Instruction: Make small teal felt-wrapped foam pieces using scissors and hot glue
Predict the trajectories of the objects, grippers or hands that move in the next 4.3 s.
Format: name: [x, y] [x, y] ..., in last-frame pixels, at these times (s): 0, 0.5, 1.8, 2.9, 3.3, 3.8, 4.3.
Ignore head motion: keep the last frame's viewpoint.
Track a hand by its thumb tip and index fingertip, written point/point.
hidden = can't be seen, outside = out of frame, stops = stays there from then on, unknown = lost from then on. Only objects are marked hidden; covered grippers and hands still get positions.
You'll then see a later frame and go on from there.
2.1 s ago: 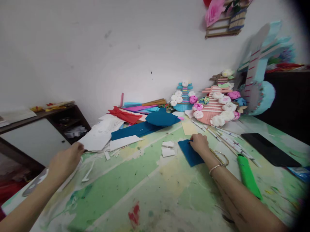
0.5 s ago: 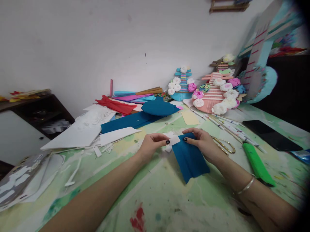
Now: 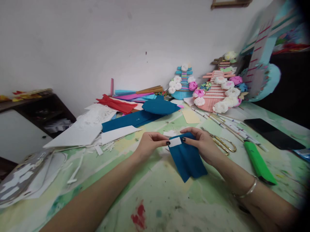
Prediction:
small white foam rectangle: [175, 142] [179, 140] [182, 136] [181, 137] [178, 140] stops
left hand: [170, 142]/[169, 140] [165, 136]/[163, 138] [154, 131]/[152, 129] [159, 128]/[157, 131] [178, 147]/[174, 141] [177, 145]/[174, 143] [177, 145]/[175, 142]
right hand: [183, 138]/[182, 133] [181, 142]/[182, 135] [184, 138]/[186, 132] [184, 139]/[186, 133] [182, 144]/[183, 136] [180, 144]/[183, 140] [181, 142]/[182, 138]

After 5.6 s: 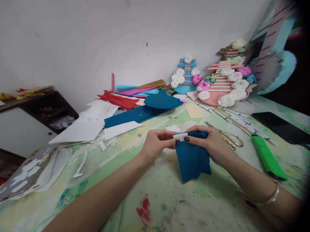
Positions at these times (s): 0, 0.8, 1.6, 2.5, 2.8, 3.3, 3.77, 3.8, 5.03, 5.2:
small teal felt square: [192, 157] [194, 161] [190, 156] [192, 158] [192, 157] [190, 154] [192, 147] [192, 147] [181, 140] [173, 135]
small white foam rectangle: [180, 137] [180, 137] [177, 136] [178, 136] [178, 136] [175, 133] [162, 132] [162, 134] hidden hidden
left hand: [181, 141]/[178, 137] [180, 140]/[178, 138] [177, 138]/[175, 136] [179, 139]/[176, 136] [179, 139]/[176, 136] [175, 136]/[173, 134] [163, 134]/[160, 132] [161, 134]/[159, 130] [176, 141]/[175, 139] [169, 136]/[168, 135]
right hand: [185, 138]/[186, 134] [184, 138]/[185, 135] [185, 137]/[184, 134] [185, 137]/[184, 135] [185, 137]/[184, 134] [186, 138]/[186, 136] [191, 132]/[192, 130] [191, 132]/[191, 130] [190, 128]/[187, 131] [210, 127]/[207, 127]

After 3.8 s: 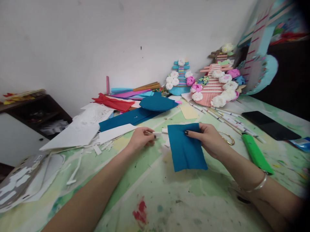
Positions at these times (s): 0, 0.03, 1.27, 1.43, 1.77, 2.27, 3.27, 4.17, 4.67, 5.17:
small teal felt square: [186, 148] [187, 148] [176, 141] [169, 136] [153, 128] [142, 145] [154, 175] stops
small white foam rectangle: [157, 133] [157, 135] hidden hidden hidden hidden [157, 142] [161, 157] stops
gold-handled scissors: [224, 137] [224, 137] [224, 137] [217, 134] [211, 131] [213, 130] [207, 122] [202, 126] stops
left hand: [158, 136]/[156, 133] [157, 135]/[155, 132] [171, 142]/[170, 140] [164, 137]/[163, 137] [145, 124]/[143, 125] [149, 137]/[142, 138] [161, 143]/[160, 142] [162, 158]/[160, 156] [162, 158]/[158, 155] [161, 156]/[156, 151]
right hand: [185, 133]/[186, 131] [185, 133]/[185, 131] [184, 129]/[181, 132] [203, 127]/[200, 128] [217, 135]/[216, 134] [213, 134]/[216, 133] [206, 126]/[210, 120] [203, 129]/[206, 122] stops

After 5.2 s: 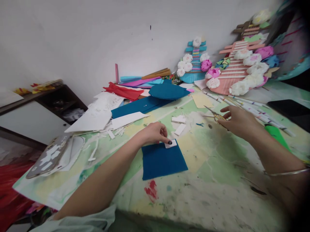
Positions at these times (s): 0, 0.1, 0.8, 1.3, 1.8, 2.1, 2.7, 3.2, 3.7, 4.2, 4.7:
small teal felt square: [164, 160] [164, 160] [164, 160] [164, 160] [164, 160] [164, 160] [164, 159] [167, 156] [176, 150] [177, 149] [177, 147]
small white foam rectangle: [170, 144] [170, 144] [171, 144] [171, 144] [172, 144] [172, 144] [171, 142] [173, 142] [179, 133] [181, 132] [182, 130]
gold-handled scissors: [217, 116] [216, 116] [219, 118] [231, 125] stops
left hand: [170, 143]/[166, 138] [170, 142]/[166, 137] [169, 145]/[169, 140] [168, 147]/[168, 140] [168, 148]/[168, 140] [167, 148]/[168, 140] [170, 149]/[168, 140] [171, 146]/[169, 141] [174, 141]/[174, 140] [175, 139]/[175, 140] [177, 134]/[176, 135]
right hand: [217, 120]/[220, 112] [217, 119]/[220, 112] [220, 122]/[222, 119] [181, 144]/[180, 148] [180, 147]/[180, 150] [180, 147]/[180, 151] [178, 145]/[178, 148] [174, 139]/[176, 138] [183, 131]/[186, 128] [185, 130]/[187, 126] [181, 134]/[180, 122]

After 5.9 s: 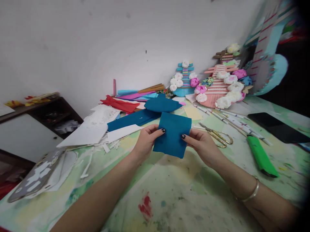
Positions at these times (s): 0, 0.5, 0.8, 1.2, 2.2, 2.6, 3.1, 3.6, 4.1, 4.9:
small teal felt square: [172, 135] [176, 137] [178, 138] [179, 142] [176, 141] [176, 142] [175, 143] [179, 152] [179, 153] [172, 147]
left hand: [166, 130]/[167, 128] [167, 131]/[168, 129] [168, 132]/[168, 130] [167, 131]/[167, 128] [168, 134]/[166, 128] [169, 135]/[167, 128] [172, 139]/[168, 134] [177, 146]/[175, 138] [178, 142]/[175, 142] [170, 138]/[169, 138]
right hand: [182, 135]/[179, 135] [187, 133]/[184, 131] [190, 132]/[187, 128] [192, 132]/[189, 130] [186, 136]/[187, 132] [185, 137]/[186, 129] [183, 139]/[183, 131] [179, 142]/[179, 144] [179, 143]/[178, 145] [190, 133]/[189, 135]

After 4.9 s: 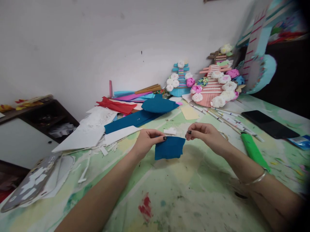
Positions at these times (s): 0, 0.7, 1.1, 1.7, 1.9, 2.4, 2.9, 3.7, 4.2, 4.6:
small teal felt square: [170, 148] [178, 154] [180, 148] [178, 149] [177, 139] [168, 136] [159, 133] [153, 132] [149, 130] [150, 131]
gold-handled scissors: [222, 136] [222, 136] [222, 136] [222, 136] [222, 136] [222, 136] [207, 130] [203, 123] [180, 156] [178, 159]
left hand: [168, 138]/[166, 138] [168, 144]/[169, 145] [160, 142]/[162, 143] [166, 141]/[165, 144] [160, 129]/[160, 135] [170, 138]/[171, 134] [161, 132]/[158, 128] [154, 128]/[152, 123] stops
right hand: [187, 133]/[186, 135] [183, 144]/[182, 146] [187, 141]/[186, 143] [188, 142]/[185, 142] [187, 136]/[186, 136] [177, 139]/[175, 138] [210, 134]/[209, 131] [198, 127]/[203, 125] [178, 143]/[176, 162] [178, 144]/[172, 167]

